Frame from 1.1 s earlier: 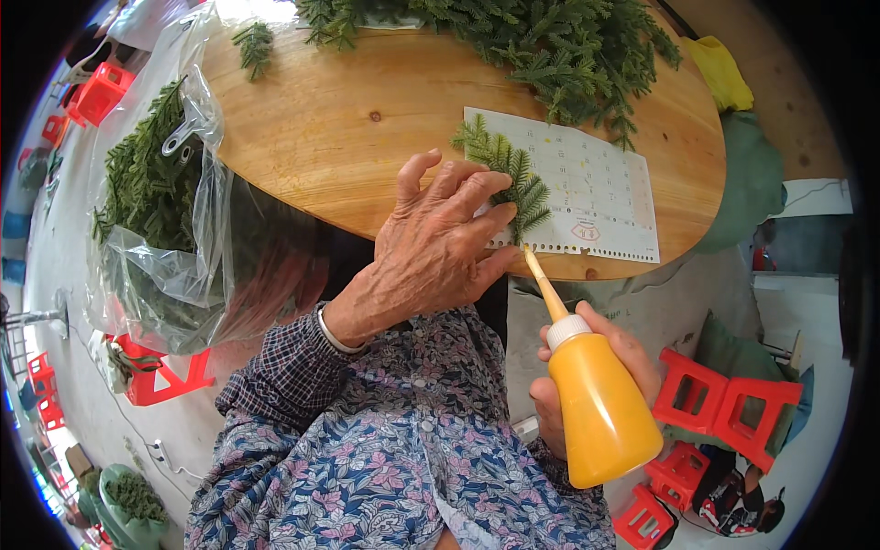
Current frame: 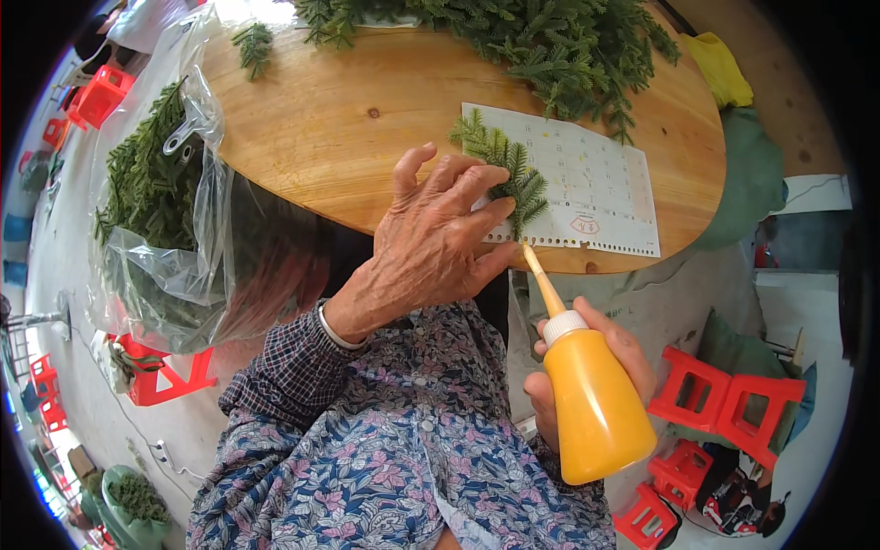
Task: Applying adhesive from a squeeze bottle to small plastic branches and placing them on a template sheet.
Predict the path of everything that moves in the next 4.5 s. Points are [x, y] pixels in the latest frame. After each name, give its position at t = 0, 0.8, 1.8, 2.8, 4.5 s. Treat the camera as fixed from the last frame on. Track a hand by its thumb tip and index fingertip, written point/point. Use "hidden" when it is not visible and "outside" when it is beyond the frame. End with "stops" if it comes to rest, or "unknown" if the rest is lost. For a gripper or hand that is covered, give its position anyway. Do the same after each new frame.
yellow squeeze bottle of glue: [594, 395] [664, 386] [661, 243] [705, 307] [637, 219]
small green plastic fir branch: [253, 48] [253, 48] [253, 48] [497, 199] [505, 158]
left hand: [506, 248]/[501, 215] [493, 230]/[506, 203] [232, 67]/[222, 60] [453, 166]/[475, 156] [475, 196]/[481, 154]
right hand: [523, 382]/[605, 309] [641, 379]/[673, 313] [654, 224]/[643, 201] [713, 303]/[701, 267] [590, 202]/[625, 167]

